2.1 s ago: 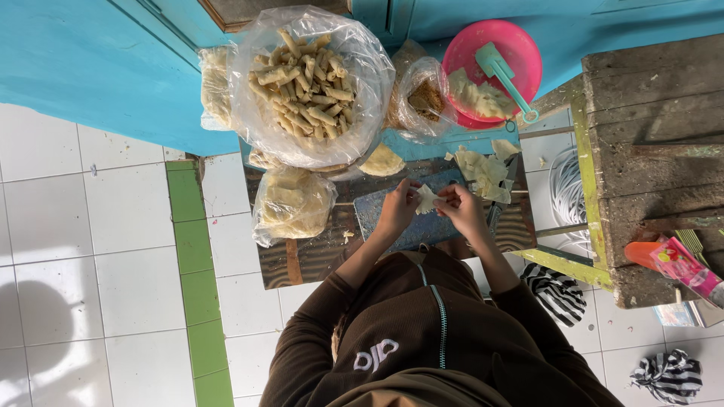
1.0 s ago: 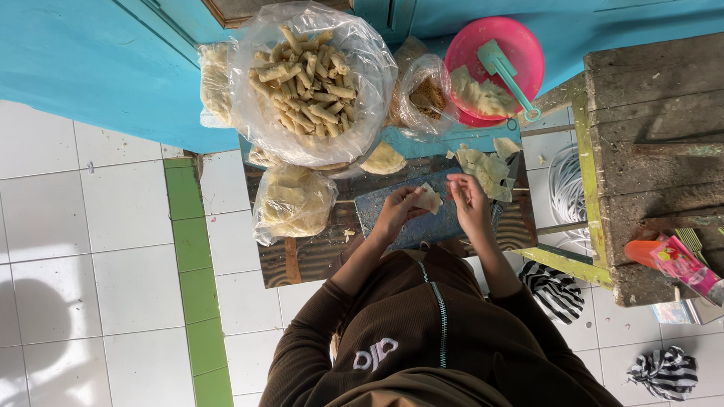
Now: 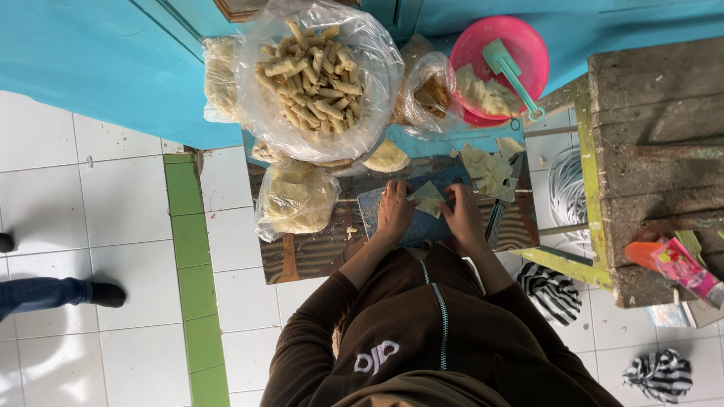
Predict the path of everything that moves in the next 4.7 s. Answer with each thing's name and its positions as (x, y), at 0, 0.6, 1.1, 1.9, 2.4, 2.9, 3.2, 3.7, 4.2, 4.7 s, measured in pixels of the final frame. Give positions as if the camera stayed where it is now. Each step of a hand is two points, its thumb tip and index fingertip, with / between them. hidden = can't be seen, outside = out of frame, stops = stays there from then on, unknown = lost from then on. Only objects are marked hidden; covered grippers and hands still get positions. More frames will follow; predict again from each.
pale spring roll wrapper: (428, 199) (431, 193) (431, 193) (426, 185) (420, 192) (423, 190) (421, 187) (427, 190) (449, 176) (421, 187)
left hand: (417, 202)/(408, 188) (421, 195)/(415, 191) (417, 189)/(411, 184) (418, 178)/(408, 169) (410, 180)/(401, 171) (412, 180)/(403, 172) (413, 174)/(406, 167) (416, 183)/(413, 178) (445, 173)/(441, 170) (415, 185)/(407, 181)
right hand: (437, 203)/(449, 191) (466, 105)/(470, 76) (459, 102)/(467, 86) (449, 180)/(436, 175) (437, 191)/(415, 176) (448, 175)/(416, 162) (446, 181)/(421, 168) (458, 182)/(449, 186) (449, 109)/(456, 97) (456, 100)/(459, 98)

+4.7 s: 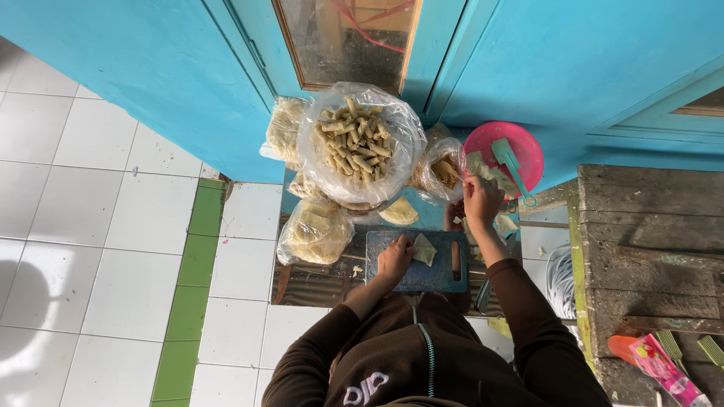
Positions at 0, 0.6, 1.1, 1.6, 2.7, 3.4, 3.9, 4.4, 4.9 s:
small clear plastic spoon: (456, 175) (458, 180) (454, 179) (453, 216) (450, 227) (458, 194) stops
right hand: (464, 180)/(467, 178) (459, 181)/(464, 178) (453, 185)/(457, 182) (463, 232)/(464, 227) (462, 241)/(466, 239) (431, 250)/(440, 249) (427, 251)/(433, 246) (428, 266)/(427, 253) (426, 254)/(427, 249)

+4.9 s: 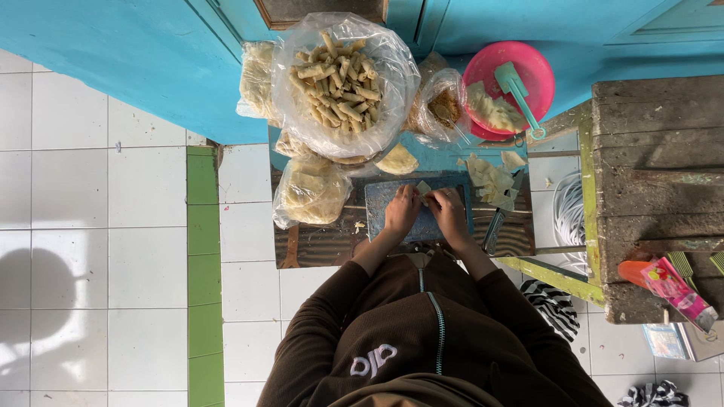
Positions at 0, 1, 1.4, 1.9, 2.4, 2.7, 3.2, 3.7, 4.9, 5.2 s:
pale spring roll wrapper: (423, 192) (423, 192) (423, 191) (423, 189) (423, 191) (425, 185) (426, 184) (459, 93) hidden hidden
pale spring roll wrapper: hidden hidden hidden hidden hidden hidden hidden hidden (406, 154) (435, 150)
left hand: (419, 193)/(415, 190) (411, 198)/(416, 195) (419, 197)/(417, 194) (417, 191)/(415, 190) (419, 192)/(412, 189) (419, 183)/(407, 179) (403, 252)/(413, 219) (402, 240)/(405, 209) (402, 170)/(397, 156) (403, 173)/(401, 159)
right hand: (430, 199)/(431, 194) (431, 201)/(426, 195) (425, 198)/(426, 194) (429, 191)/(431, 187) (427, 191)/(436, 185) (428, 185)/(426, 180) (430, 184)/(426, 177) (468, 105)/(478, 102) (409, 137)/(406, 138) (447, 143)/(442, 141)

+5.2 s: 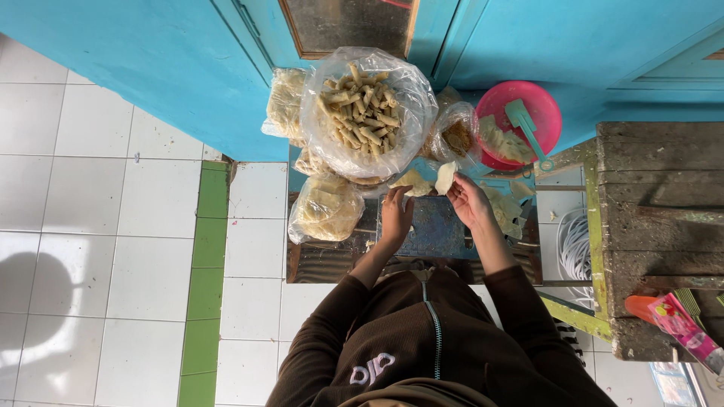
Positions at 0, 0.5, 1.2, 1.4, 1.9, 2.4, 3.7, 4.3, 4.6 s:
pale spring roll wrapper: (446, 176) (434, 205) (432, 215) (435, 215) (432, 217) (432, 217) (437, 214) stops
left hand: (413, 198)/(411, 184) (425, 201)/(437, 202) (398, 204)/(405, 203) (422, 215)/(425, 212) (411, 197)/(411, 199) (416, 222)/(409, 211) (425, 219)/(419, 215) stops
right hand: (456, 171)/(451, 169) (446, 204)/(443, 202) (437, 222)/(437, 209) (435, 217)/(432, 213) (421, 201)/(422, 194) (478, 161)/(491, 141) (450, 216)/(436, 203) (458, 214)/(436, 199) (463, 216)/(442, 198)

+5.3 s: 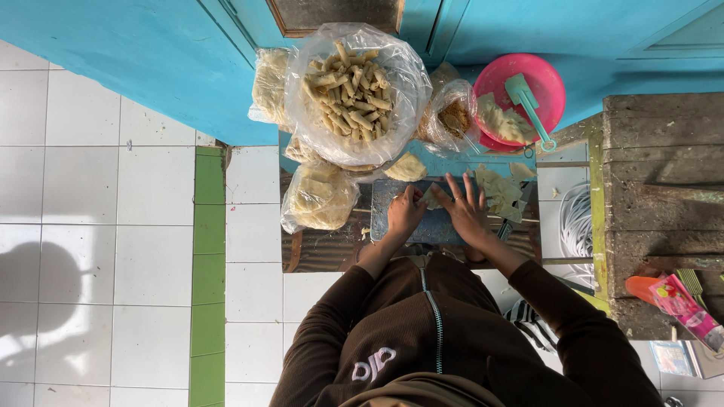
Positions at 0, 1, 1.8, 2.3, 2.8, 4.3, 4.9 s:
torn wrapper scrap: hidden (499, 196) (498, 195) (470, 198) (445, 208) (427, 205) (430, 207)
left hand: (427, 201)/(418, 194) (425, 207)/(417, 197) (424, 206)/(414, 191) (459, 192)/(466, 196) (443, 198)/(441, 195) (429, 208)/(421, 198) (421, 208)/(421, 192)
right hand: (455, 202)/(430, 187) (506, 199)/(509, 191) (508, 186)/(512, 184) (480, 199)/(473, 196) (449, 205)/(446, 201) (431, 203)/(432, 191) (435, 207)/(440, 194)

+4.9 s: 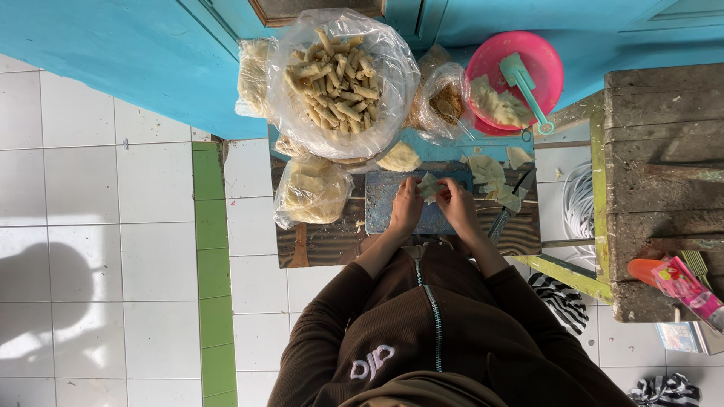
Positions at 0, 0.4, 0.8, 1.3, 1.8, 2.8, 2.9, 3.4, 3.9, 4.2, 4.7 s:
small clear plastic spoon: (465, 130) (465, 130) (465, 130) (467, 119) (463, 121) (456, 121) (456, 121) (448, 183) (445, 195) (454, 171) (464, 120)
right hand: (434, 194)/(438, 181) (435, 196)/(441, 192) (446, 178)/(451, 175) (467, 120)/(478, 111) (465, 126)/(472, 122) (456, 124)/(459, 123) (459, 126)/(462, 124) (466, 198)/(464, 194) (462, 203)/(464, 200) (470, 182)/(474, 180) (449, 159)/(455, 157)

